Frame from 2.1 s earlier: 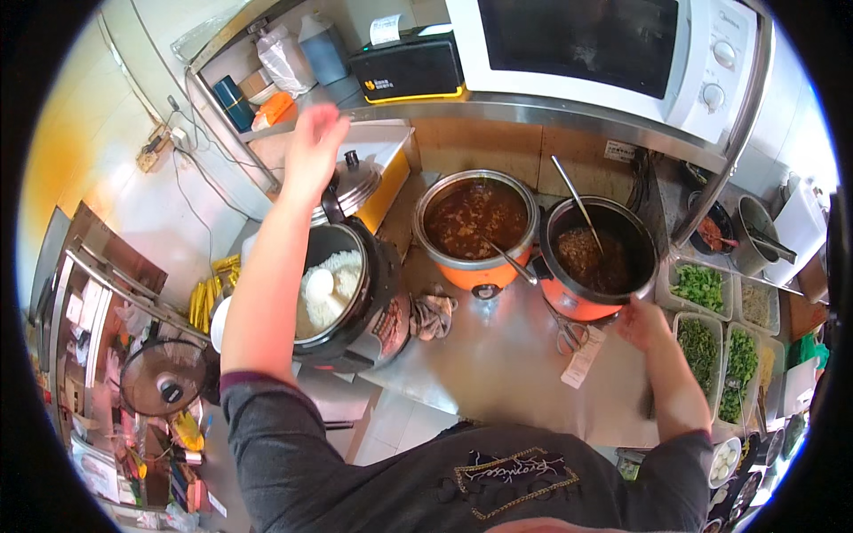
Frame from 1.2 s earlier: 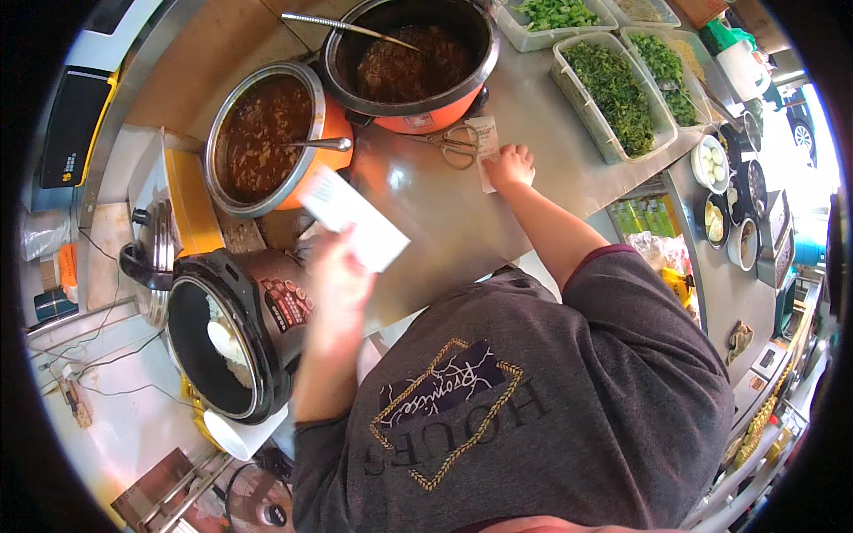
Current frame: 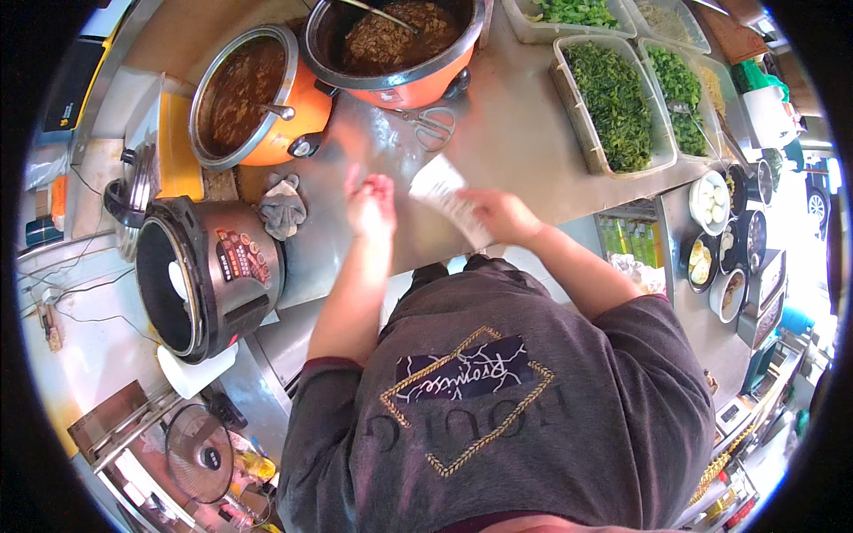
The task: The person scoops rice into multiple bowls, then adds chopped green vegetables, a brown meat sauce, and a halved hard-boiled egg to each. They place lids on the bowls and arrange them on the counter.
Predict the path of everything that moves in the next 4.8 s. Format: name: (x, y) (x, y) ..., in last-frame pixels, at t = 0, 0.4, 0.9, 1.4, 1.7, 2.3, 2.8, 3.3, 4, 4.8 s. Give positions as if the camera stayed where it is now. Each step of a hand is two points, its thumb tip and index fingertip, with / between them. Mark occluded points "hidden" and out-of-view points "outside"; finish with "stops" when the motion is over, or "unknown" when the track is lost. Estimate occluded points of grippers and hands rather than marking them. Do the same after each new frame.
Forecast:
white printed order slip: (456, 208) (533, 125) (465, 166) (313, 273) hidden hidden hidden hidden hidden hidden
white printed order slip: (444, 195) (522, 123) hidden hidden hidden hidden hidden hidden hidden hidden
white plastic rice paddle: (180, 284) (180, 284) (191, 263) (186, 227) (191, 253) (173, 225) (196, 288) (155, 280) (144, 255) (173, 214)
white disposable bowl: hidden hidden (177, 362) (174, 366) (185, 407) (181, 374) (170, 371) (140, 328) (153, 280) (280, 231)
left hand: (373, 185)/(359, 167) (300, 316)/(293, 305) (204, 372)/(191, 369) (189, 387)/(187, 385) (191, 417)/(190, 399) (188, 393)/(185, 372) (172, 411)/(168, 382) (151, 343)/(142, 334) (156, 311)/(155, 271) (322, 277)/(329, 261)
right hand: (480, 206)/(466, 187) (536, 134)/(542, 124) (213, 251)/(196, 241) (216, 215)/(216, 201) (217, 256)/(217, 244) (189, 219)/(184, 204) (206, 285)/(198, 277) (163, 287)/(163, 275) (158, 265)/(157, 245) (198, 213)/(185, 203)

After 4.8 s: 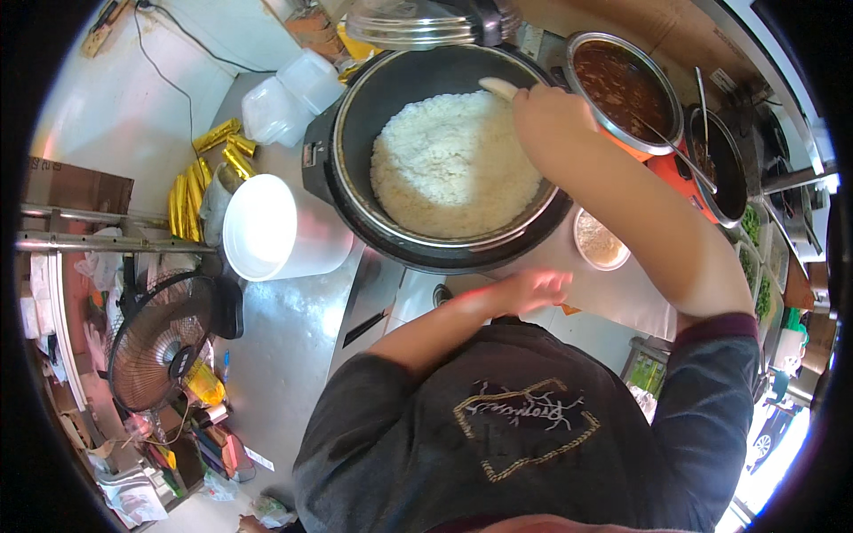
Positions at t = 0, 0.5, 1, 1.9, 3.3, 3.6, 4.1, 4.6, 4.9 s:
white plastic rice paddle: (504, 91) (410, 147) (459, 192) (528, 93) (441, 104) (410, 164) (467, 186) (444, 94) (563, 100)
white disposable bowl: (261, 227) (263, 222) (199, 306) (474, 107) (572, 236) stops
white disposable bowl: hidden hidden (261, 227) (261, 227) (261, 227) (260, 225) (235, 326) (424, 101) (511, 112)
left hand: (558, 289)/(559, 277) (286, 261)/(283, 250) (225, 301)/(218, 286) (400, 121)/(439, 102) (301, 261)/(295, 239) (284, 258)/(282, 246) (237, 281)/(228, 265) (358, 109)/(372, 95) (431, 111)/(465, 97)
right hand: (540, 127)/(527, 101) (462, 150)/(436, 140) (508, 199)/(477, 189) (585, 134)/(553, 92) (483, 127)/(475, 121) (455, 166)/(426, 153) (518, 191)/(486, 177) (517, 99)/(483, 59) (608, 140)/(586, 98)

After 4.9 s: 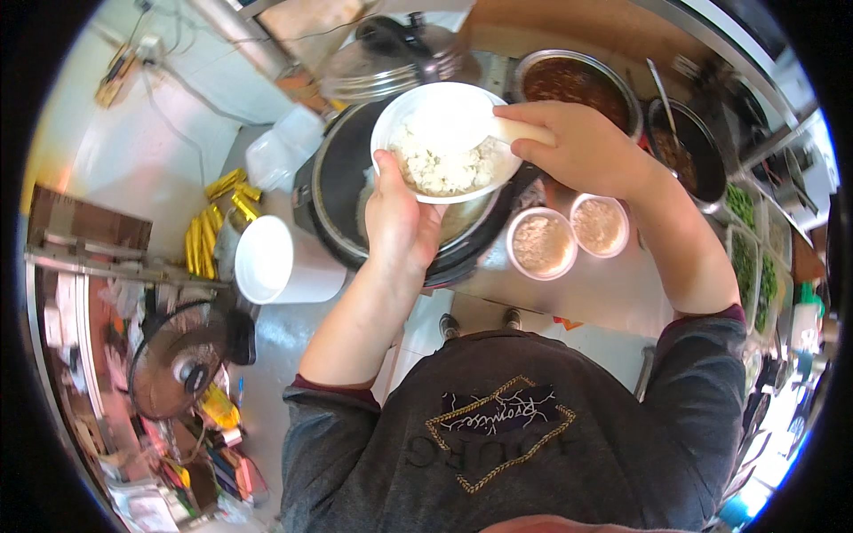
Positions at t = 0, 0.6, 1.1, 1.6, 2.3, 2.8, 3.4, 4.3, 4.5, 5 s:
white plastic rice paddle: (477, 124) (713, 210) (450, 128) (409, 149) (418, 227) (360, 140) (493, 161) (465, 131) (433, 156) (385, 196)
white disposable bowl: (446, 143) (628, 295) (629, 282) (630, 267) stops
white disposable bowl: (264, 260) (264, 260) (264, 260) (261, 257) (241, 286) (345, 155) (445, 147) (580, 284) stops
white disposable bowl: hidden hidden hidden hidden (266, 256) (266, 256) (266, 256) (266, 256) (266, 256) (253, 270)
left hand: (378, 153)/(411, 136) (602, 273)/(599, 286) (361, 315)/(357, 293) (279, 291)/(278, 282) (253, 318)/(246, 297) (302, 172)/(323, 158) (370, 168)/(416, 137) (563, 319)/(565, 310) (311, 290)/(298, 268) (247, 318)/(251, 313)
right hand: (522, 148)/(501, 116) (729, 276)/(729, 228) (511, 168)/(489, 138) (442, 153)/(439, 151) (457, 220)/(424, 212) (410, 132)/(377, 117) (552, 185)/(526, 143) (541, 179)/(521, 144) (469, 167)/(468, 160) (416, 197)/(400, 188)

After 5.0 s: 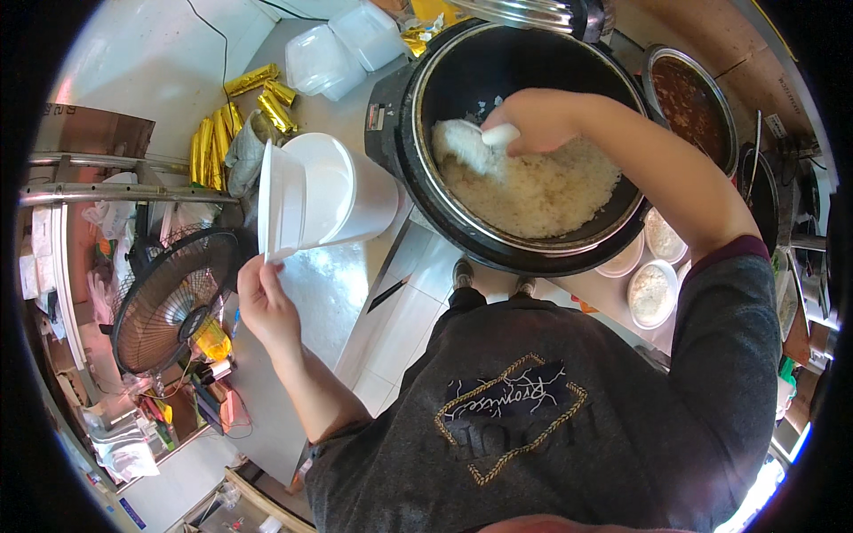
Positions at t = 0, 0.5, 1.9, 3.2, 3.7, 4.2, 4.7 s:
white plastic rice paddle: (475, 140) (541, 186) (327, 206) hidden hidden hidden hidden
white disposable bowl: (284, 200) (279, 197) hidden (638, 402) (705, 353) (747, 370) (762, 373)
perforated metal spoon: hidden hidden hidden (763, 381) (757, 374) (756, 399) (747, 400)
left hand: (269, 262)/(273, 255) (290, 256)/(272, 218) unknown
right hand: (516, 154)/(493, 135) (594, 201)/(559, 181) (363, 198)/(346, 169) (739, 419)/(738, 415) (744, 412)/(753, 397) (743, 435)/(749, 412) (749, 421)/(745, 409)

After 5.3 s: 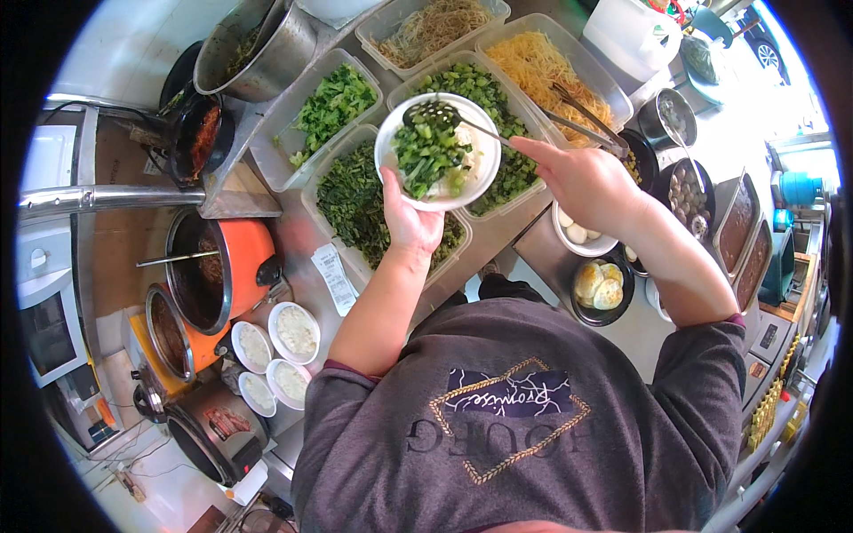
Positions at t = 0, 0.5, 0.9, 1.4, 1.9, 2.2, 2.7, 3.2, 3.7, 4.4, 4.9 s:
white disposable bowl: (437, 152) (413, 158) (427, 161) (375, 207) (296, 396) (283, 415) (269, 382) (254, 367) (211, 327) (187, 310) (210, 342)
perforated metal spoon: (457, 121) (449, 123) (456, 115) (491, 163) hidden hidden hidden hidden hidden hidden hidden
long-handled metal ladle: (180, 257) (180, 257) (180, 257) (180, 257) (180, 257) (169, 240) (225, 266) (233, 272) (200, 266) (198, 298) (190, 266)
left hand: (380, 165)/(409, 141) (362, 180)/(386, 153) (376, 183)/(399, 153) (326, 246)/(348, 205) (282, 432)/(283, 398) (272, 447)/(274, 416) (252, 408)/(259, 381) (237, 394)/(243, 366) (202, 359)/(206, 330) (181, 349)/(179, 315) (201, 378)/(205, 340)
right hand: (547, 169)/(524, 138) (535, 188)/(510, 152) (542, 184)/(521, 150) (552, 185)/(539, 170) (206, 269)/(201, 252) (155, 251)/(168, 254) (223, 286)/(226, 254) (241, 284)/(237, 265) (222, 289)/(213, 261) (252, 323)/(214, 307) (219, 292)/(206, 266)

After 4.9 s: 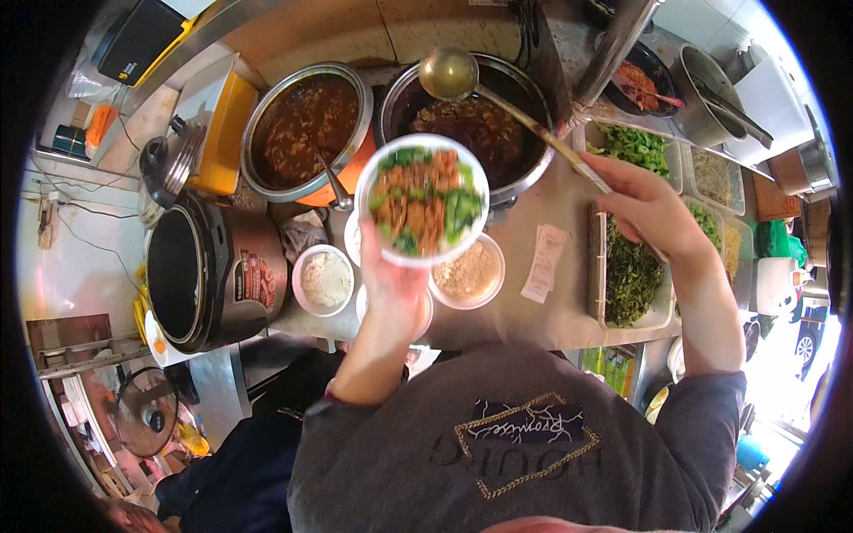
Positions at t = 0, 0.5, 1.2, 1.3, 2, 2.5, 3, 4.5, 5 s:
white disposable bowl: (422, 200) (401, 256) (417, 193) (418, 194) (549, 324) (679, 362) (686, 352) (495, 322) (513, 319)
long-handled metal ladle: (533, 127) (494, 162) (525, 181) (535, 153) hidden hidden hidden (488, 197) (488, 197)
fried egg: hidden hidden hidden hidden (677, 414) (670, 406) (723, 368) (508, 317) (519, 311)
left hand: (361, 223)/(393, 186) (338, 280)/(376, 248) (352, 216)/(389, 182) (355, 213)/(391, 183) (517, 295)/(538, 284) (688, 342)/(678, 337) (691, 326)/(683, 327) (456, 321)/(471, 314) (476, 312)/(470, 303)
right hand: (595, 202)/(576, 159) (526, 188)/(515, 166) (615, 303)/(606, 250) (603, 278)/(595, 229) (615, 348)/(610, 347) (645, 412)/(657, 408) (719, 377)/(727, 365) unknown

